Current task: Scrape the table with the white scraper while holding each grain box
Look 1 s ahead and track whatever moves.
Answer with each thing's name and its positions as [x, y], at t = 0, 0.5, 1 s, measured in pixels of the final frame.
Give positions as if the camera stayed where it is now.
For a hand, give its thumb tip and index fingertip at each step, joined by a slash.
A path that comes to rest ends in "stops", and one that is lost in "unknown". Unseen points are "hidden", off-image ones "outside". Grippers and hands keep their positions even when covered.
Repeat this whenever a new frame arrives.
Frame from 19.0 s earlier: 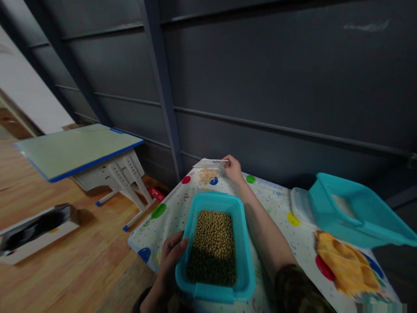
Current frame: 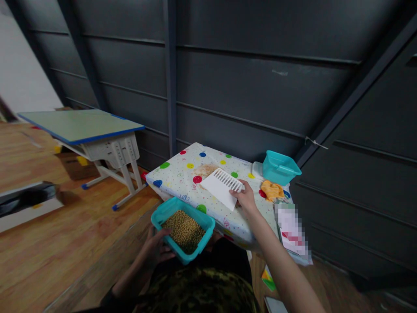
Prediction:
white slotted scraper: [222, 188] [214, 195] [234, 180]
right hand: [230, 191]/[237, 182] [222, 197]/[229, 186] [238, 184]/[245, 175]

